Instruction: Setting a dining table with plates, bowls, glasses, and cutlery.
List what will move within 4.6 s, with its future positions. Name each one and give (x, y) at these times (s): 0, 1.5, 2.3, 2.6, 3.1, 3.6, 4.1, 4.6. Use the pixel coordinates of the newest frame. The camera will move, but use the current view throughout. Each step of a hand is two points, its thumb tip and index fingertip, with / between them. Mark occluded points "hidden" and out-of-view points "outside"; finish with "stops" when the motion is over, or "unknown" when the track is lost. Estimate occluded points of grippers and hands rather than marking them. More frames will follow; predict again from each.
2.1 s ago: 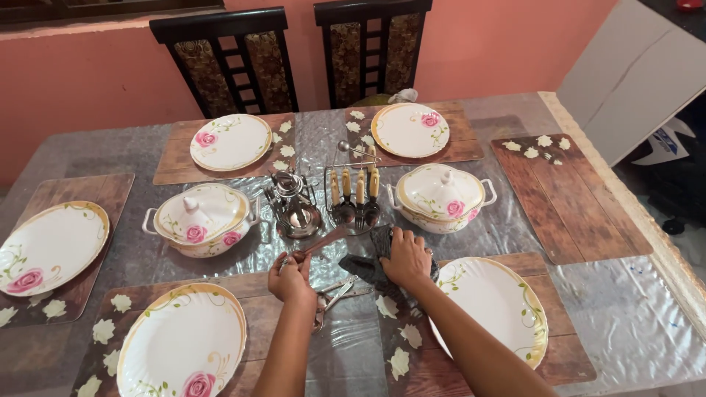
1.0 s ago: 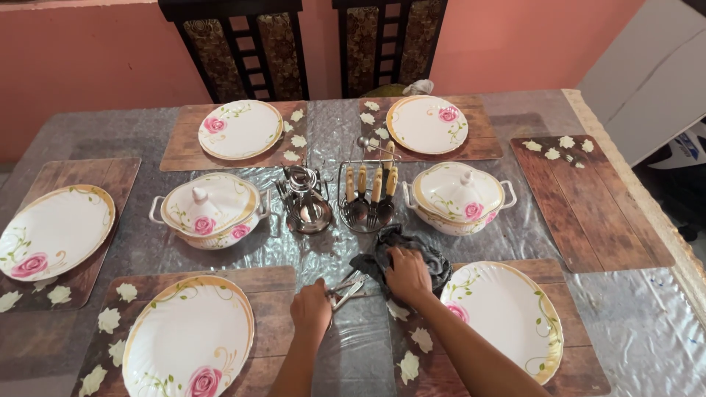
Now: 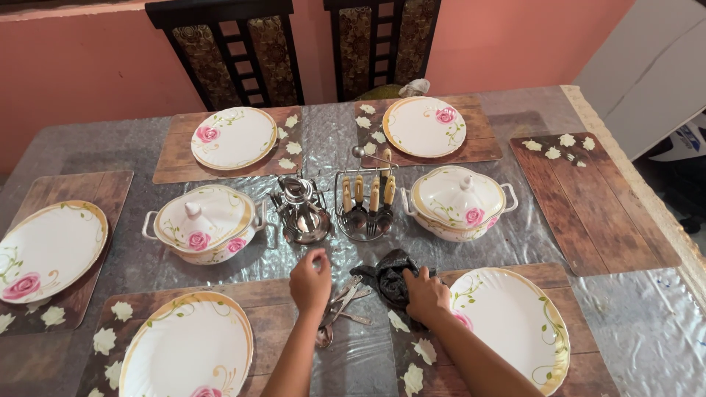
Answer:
dark grey cloth: (397, 278) (388, 275) (392, 224) (396, 220) (386, 248) (388, 255) (430, 279) (395, 283)
steel spoon: hidden (336, 232) (346, 249) (369, 263) (355, 238) (348, 256) (318, 272) (337, 304)
left hand: (326, 259)/(325, 256) (334, 223)/(335, 222) (340, 246)/(345, 248) (377, 261)/(384, 263) (360, 234)/(355, 222) (353, 251)/(351, 243) (298, 275)/(300, 271) (316, 310)/(315, 308)
right hand: (414, 305)/(408, 274) (401, 288)/(405, 264) (390, 238)/(406, 213) (388, 226)/(398, 214) (381, 266)/(385, 225) (389, 273)/(389, 235) (427, 275)/(439, 237) (405, 300)/(400, 262)

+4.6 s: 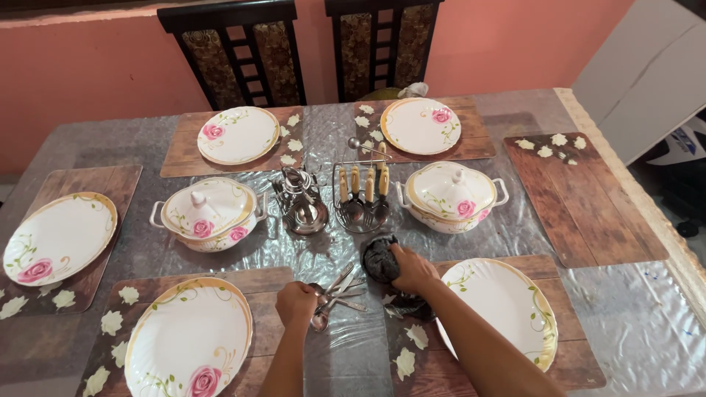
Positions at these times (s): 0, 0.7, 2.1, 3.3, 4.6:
dark grey cloth: (386, 267) (386, 281) (383, 277) (405, 270) (414, 270)
steel spoon: (331, 287) (332, 284) (338, 275) (339, 279) (359, 282)
left hand: (311, 293)/(310, 291) (289, 230)/(286, 219) (331, 277)/(325, 271) (327, 299)/(325, 293) (328, 294)/(330, 292)
right hand: (395, 282)/(391, 247) (387, 302)/(379, 269) (395, 292)/(381, 263) (382, 264)/(383, 255) (377, 283)/(383, 283)

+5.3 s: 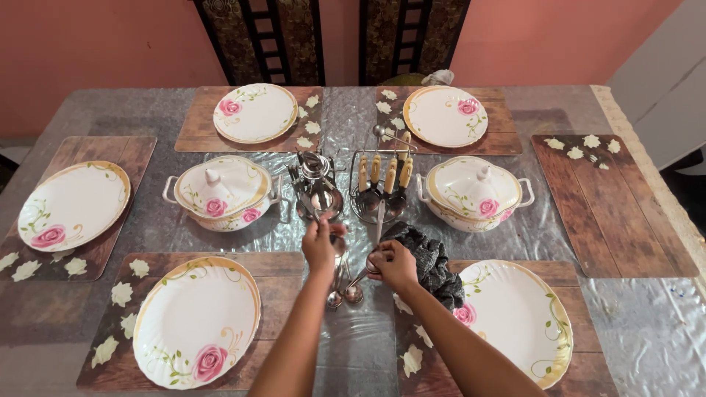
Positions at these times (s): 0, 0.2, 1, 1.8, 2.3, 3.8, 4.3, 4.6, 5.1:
steel spoon: (379, 232) (380, 237) (378, 241) (379, 248) (380, 249) (322, 210) (324, 215) (314, 189) hidden
steel spoon: (336, 282) (336, 282) (336, 282) (336, 282) (336, 282) (336, 282) (336, 282) (336, 282) (340, 263)
left hand: (325, 218)/(335, 217) (318, 222)/(331, 227) (314, 219)/(328, 226) (335, 235)/(335, 228) (330, 229)/(325, 226) (304, 201)/(299, 190) (309, 196)/(304, 189) (309, 200)/(301, 192) (353, 272)/(339, 272)
right hand: (370, 256)/(376, 249) (376, 262)/(380, 254) (377, 266)/(381, 257) (379, 265)/(382, 260) (379, 263)/(383, 259) (336, 230)/(335, 224) (336, 236)/(335, 229) (349, 240)/(353, 226) (376, 245)/(373, 240)

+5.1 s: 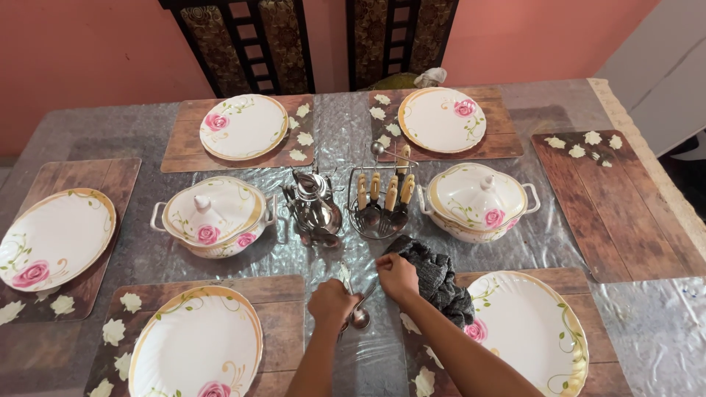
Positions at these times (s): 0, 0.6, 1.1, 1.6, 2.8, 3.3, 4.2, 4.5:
steel spoon: (346, 289) (333, 251) (327, 253) (380, 258) (364, 238) (369, 252) (387, 246) (386, 249)
left hand: (361, 299)/(345, 300) (338, 259)/(335, 260) (326, 259)/(325, 259) (339, 241)/(337, 228) (352, 241)/(345, 236) (346, 265)/(338, 266) (314, 252)/(309, 247) (307, 242)/(300, 237)
right hand: (383, 269)/(379, 263) (355, 272)/(351, 255) (338, 266)/(333, 259) (390, 279)/(385, 279) (374, 257)/(371, 256) (378, 268)/(373, 265) (386, 254)/(388, 251) (385, 260)/(384, 259)

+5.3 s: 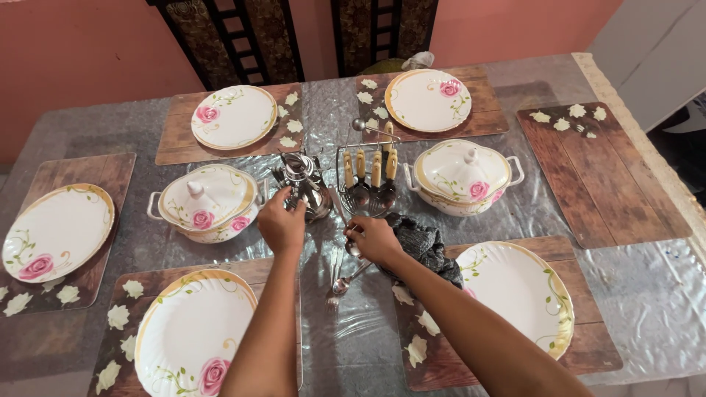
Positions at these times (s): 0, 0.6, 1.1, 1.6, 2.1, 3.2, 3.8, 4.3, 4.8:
steel spoon: (344, 221) (314, 231) (312, 237) hidden hidden hidden hidden hidden hidden
steel spoon: (352, 277) (352, 277) (352, 277) (352, 277) (350, 291) (333, 213) (330, 211) hidden hidden
steel fork: (333, 276) (333, 276) (333, 276) (333, 276) (333, 276) (332, 271) (327, 268) (328, 255) (359, 251)
left hand: (300, 200)/(289, 190) (297, 207)/(292, 202) (299, 214)/(294, 210) (316, 251)/(313, 242) (341, 293)/(340, 288) (342, 293)/(326, 278) (336, 286)/(330, 288) (331, 254)/(333, 253) (323, 226)/(315, 217)
right hand: (347, 232)/(350, 228) (317, 242)/(317, 237) (315, 251)/(314, 250) (344, 247)/(338, 237) (358, 253)/(348, 246) (343, 232)/(337, 228) (339, 224)/(346, 215) (338, 259)/(337, 258) (365, 259)/(362, 253)

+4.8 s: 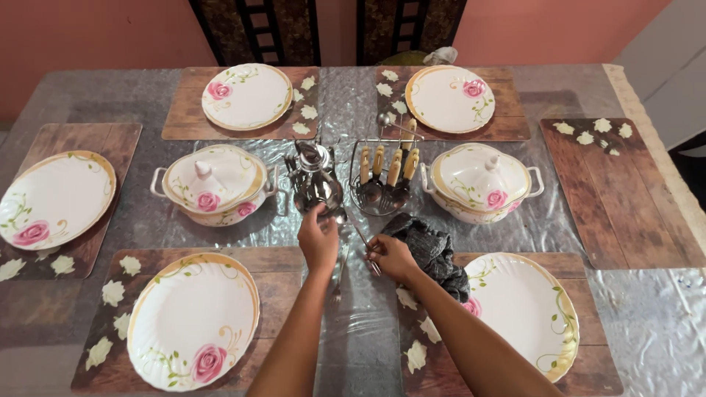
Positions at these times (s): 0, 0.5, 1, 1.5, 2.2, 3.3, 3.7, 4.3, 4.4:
steel fork: (366, 247) (370, 240) (363, 239) (346, 217) (349, 223) hidden hidden hidden hidden
steel fork: (341, 273) (341, 273) (341, 273) (341, 273) (341, 273) (349, 254) (350, 180) stops
left hand: (331, 219)/(323, 208) (333, 197)/(336, 204) (302, 200)/(311, 203) (301, 203)/(308, 206) (301, 199)/(309, 203) (355, 256)/(346, 257) (355, 188)/(344, 182) stops
right hand: (371, 256)/(368, 249) (375, 253)/(372, 246) (370, 253)/(366, 247) (352, 229)/(348, 222) (354, 229)/(349, 230) (365, 240)/(367, 237) (368, 232)/(370, 226) (371, 238)/(370, 230) (371, 238)/(371, 230)

